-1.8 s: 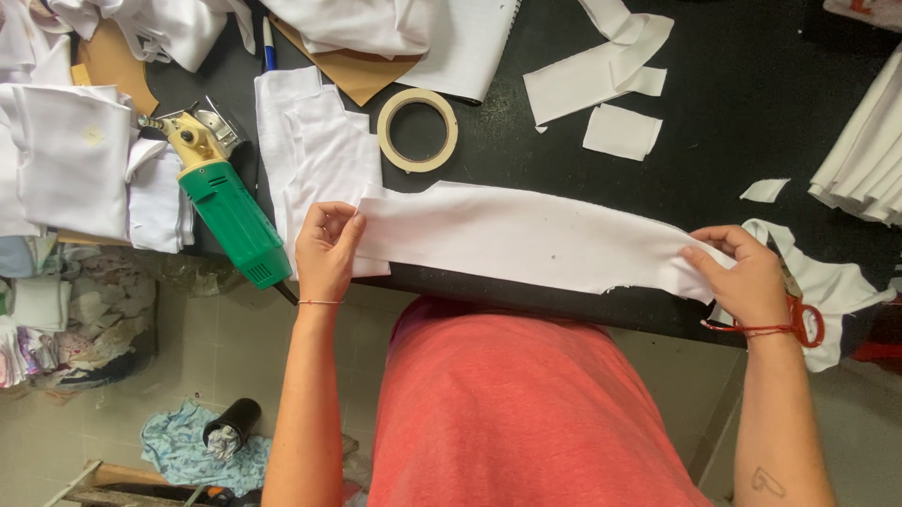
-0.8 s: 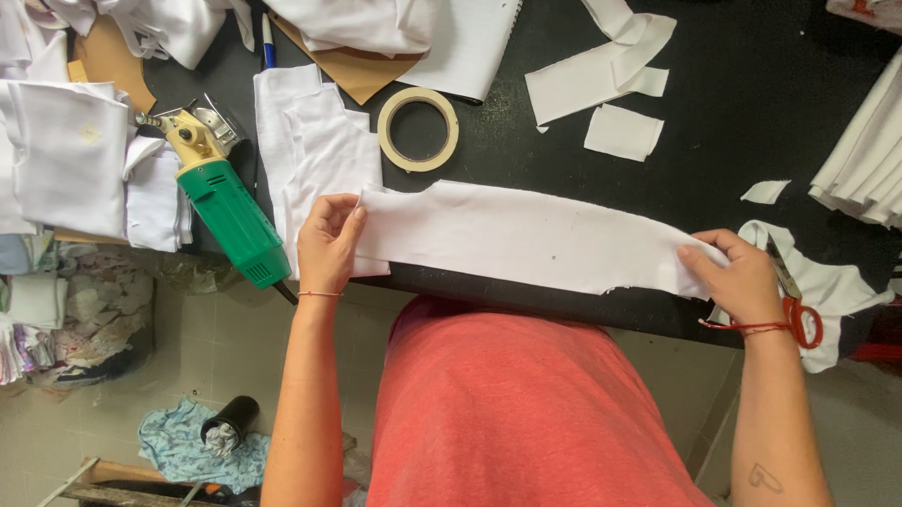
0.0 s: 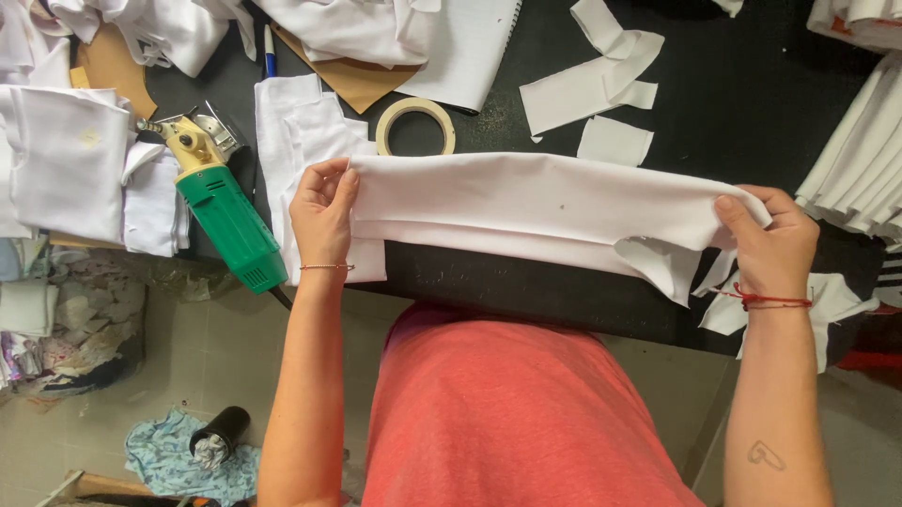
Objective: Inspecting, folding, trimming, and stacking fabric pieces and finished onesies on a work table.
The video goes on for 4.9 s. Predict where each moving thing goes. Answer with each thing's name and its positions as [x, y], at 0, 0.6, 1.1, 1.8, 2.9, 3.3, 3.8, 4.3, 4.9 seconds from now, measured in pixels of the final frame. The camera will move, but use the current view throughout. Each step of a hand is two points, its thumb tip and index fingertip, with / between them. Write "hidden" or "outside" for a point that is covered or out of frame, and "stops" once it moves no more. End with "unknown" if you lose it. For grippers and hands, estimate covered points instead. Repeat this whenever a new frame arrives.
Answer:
long white fabric panel: [550, 208] [553, 211] [538, 255] [527, 250] [534, 252] stops
left hand: [353, 173]/[348, 166] [344, 175]/[343, 170] [342, 226]/[343, 222] [343, 235]/[346, 229] [360, 235]/[351, 222] [361, 242]/[350, 224] [361, 243]/[351, 227] [362, 244]/[351, 230] [348, 233]/[345, 238]
right hand: [722, 200]/[735, 191] [723, 200]/[738, 193] [702, 262]/[707, 249] [683, 272]/[686, 258] [684, 269]/[687, 266] [679, 270]/[687, 273] [677, 268]/[687, 272] [681, 268]/[691, 267] [680, 266]/[689, 265]

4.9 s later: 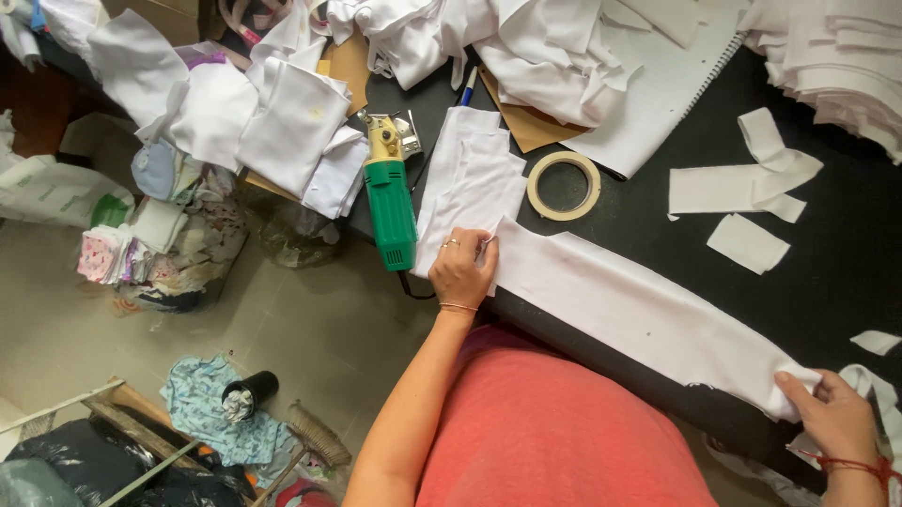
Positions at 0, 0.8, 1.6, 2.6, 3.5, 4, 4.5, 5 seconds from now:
long white fabric panel: [645, 313] [660, 280] [639, 302] [632, 308] [645, 314] [647, 309] [633, 303] [633, 303]
white onesie piece with bear print: [543, 48] [543, 48] [543, 48] [543, 48] [543, 48] [543, 48] [543, 48] outside
left hand: [488, 238]/[485, 240] [485, 250]/[483, 245] [476, 256]/[503, 254] [490, 232]/[480, 239] [493, 236]/[483, 244] [491, 229]/[476, 212] [517, 30]/outside outside
right hand: [781, 374]/[790, 377] [853, 373]/[883, 376] [817, 376]/[802, 361] [789, 357]/[798, 358] [790, 348]/[792, 357] unknown

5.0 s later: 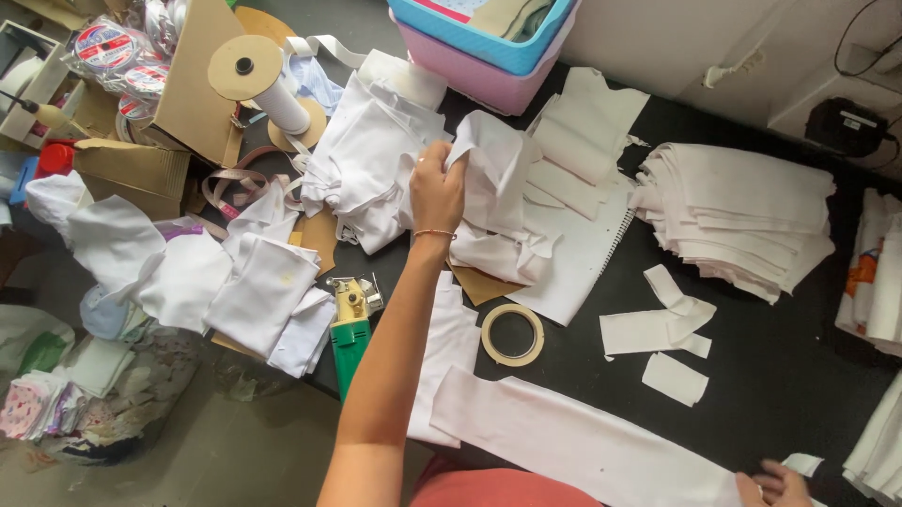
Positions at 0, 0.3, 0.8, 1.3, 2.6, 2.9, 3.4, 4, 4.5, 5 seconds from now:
white onesie piece with bear print: [490, 176] [576, 220] [472, 392] [524, 405] [513, 379] [514, 372] [515, 371] [521, 228] stops
stack of white fabric panels: [448, 349] [448, 349] [448, 349] [448, 349] [448, 349] [448, 349] [448, 349] [448, 349] [435, 355] [418, 364]
left hand: [465, 151]/[460, 165] [624, 199]/[557, 216] [451, 399]/[438, 410] [402, 306]/[424, 326] [456, 364]/[438, 346] [445, 355]/[442, 352] [447, 353]/[445, 356] [413, 315]/[389, 293] [428, 353]/[397, 340] [419, 364]/[401, 340]
right hand: [735, 474]/[763, 459] [630, 384]/[675, 309] [595, 444]/[598, 437] [653, 417]/[649, 403] [625, 405]/[627, 406] [644, 401]/[645, 401] [644, 394]/[647, 395] [605, 377]/[611, 362] [595, 429]/[600, 412] [599, 433]/[601, 415]

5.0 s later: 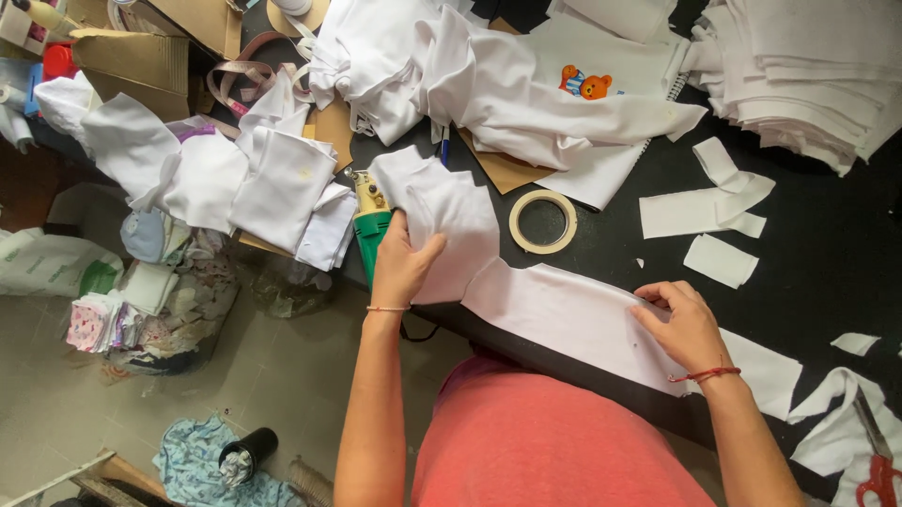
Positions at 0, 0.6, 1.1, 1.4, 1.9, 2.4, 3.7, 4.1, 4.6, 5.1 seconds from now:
stack of white fabric panels: [444, 223] [604, 270] [639, 321] [627, 340] [645, 349] [616, 339] [592, 336] [602, 329] stops
small white fabric rectangle: [720, 261] [720, 261] [720, 261] [720, 261] [720, 261] [720, 261] [720, 261] [720, 261] [706, 301] [667, 332]
small white fabric rectangle: hidden hidden hidden hidden hidden hidden hidden hidden [714, 301] [671, 333]
left hand: [445, 237]/[425, 215] [590, 315]/[594, 324] [512, 287]/[501, 261] [504, 300]/[488, 289] [502, 306]/[493, 300] [480, 294]/[463, 280] [488, 317]/[474, 314] [479, 277]/[462, 259] [616, 281]/[624, 269] [664, 318]/[659, 299]
right hand: [635, 312]/[637, 295] [586, 320]/[631, 263] [750, 379]/[755, 371] [751, 402]/[769, 405] [777, 408]/[804, 400] [760, 394]/[786, 382] [736, 366]/[744, 356] [747, 306]/[765, 303] [705, 304]/[719, 282] [690, 346]/[689, 331]

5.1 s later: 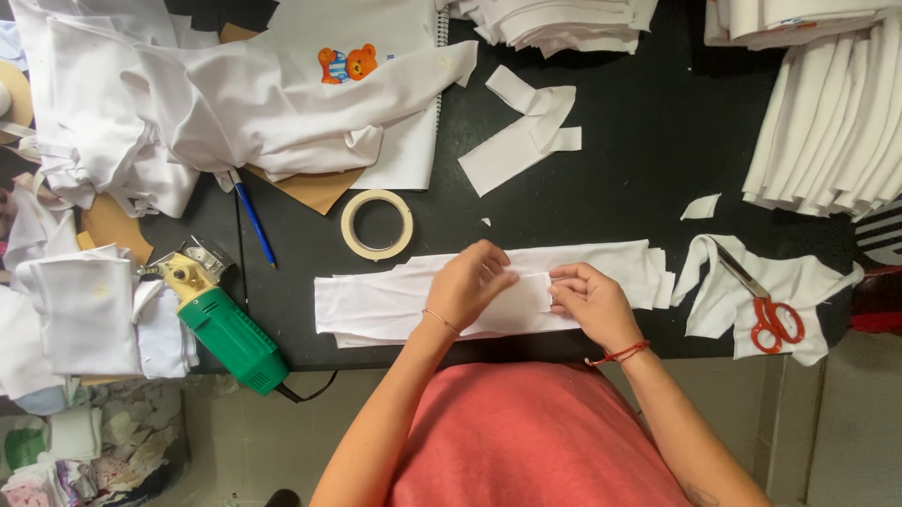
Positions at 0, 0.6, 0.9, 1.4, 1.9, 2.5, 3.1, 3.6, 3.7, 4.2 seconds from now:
small white fabric rectangle: [521, 294] [525, 293] [524, 295] [535, 303] [585, 268] [566, 246] stops
small white fabric rectangle: [521, 297] [524, 298] [522, 302] [533, 301] [533, 301] [533, 301] [530, 295] [578, 249] [581, 244] [552, 245]
red-handled scissors: [762, 301] [762, 301] [762, 301] [763, 306] [759, 305] [759, 300] [765, 341] [645, 330] [618, 329] [587, 326]
left hand: [514, 282]/[504, 265] [497, 307]/[491, 295] [500, 304]/[494, 293] [503, 297]/[496, 293] [528, 242]/[525, 238] [483, 178]/[468, 169] [524, 295]/[515, 273] [572, 256]/[568, 239] [577, 254]/[570, 236] [557, 255]/[542, 229]
right hand: [555, 291]/[552, 274] [553, 288]/[557, 278] [548, 297]/[549, 285] [777, 334]/[778, 308] [768, 344]/[781, 312] [773, 346]/[774, 310] [783, 390]/[773, 351] [635, 368]/[634, 355] [636, 381]/[602, 352] [589, 385]/[564, 340]

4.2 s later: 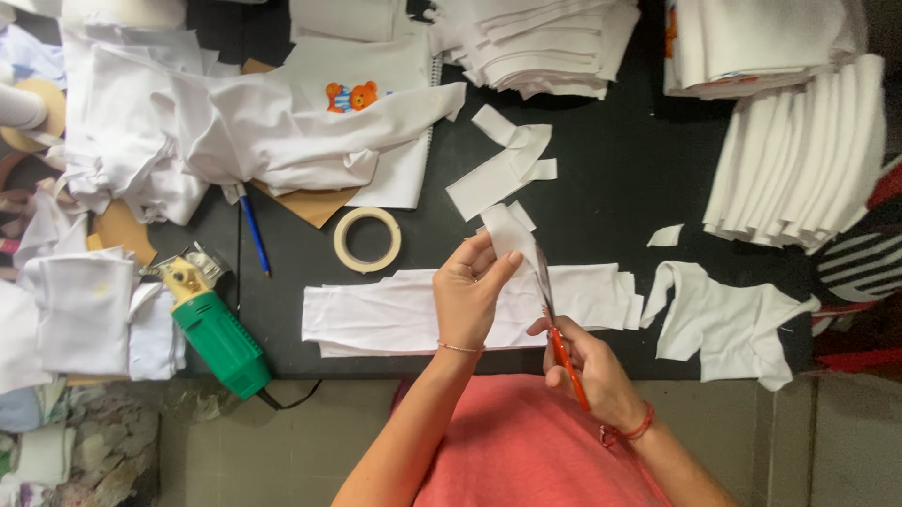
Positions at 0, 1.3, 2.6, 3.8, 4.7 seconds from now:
small white fabric rectangle: [510, 237] [516, 232] [542, 242] [555, 252] [561, 239]
red-handled scissors: [552, 327] [555, 309] [568, 299] [581, 294] [608, 270]
left hand: [520, 253]/[509, 231] [515, 249]/[506, 222] [545, 241]/[541, 225] [550, 254]/[549, 244] [564, 221]/[569, 218]
right hand: [546, 369]/[530, 337] [522, 360]/[535, 314] [541, 346]/[546, 299] [552, 337]/[564, 294] [581, 296]/[591, 266]

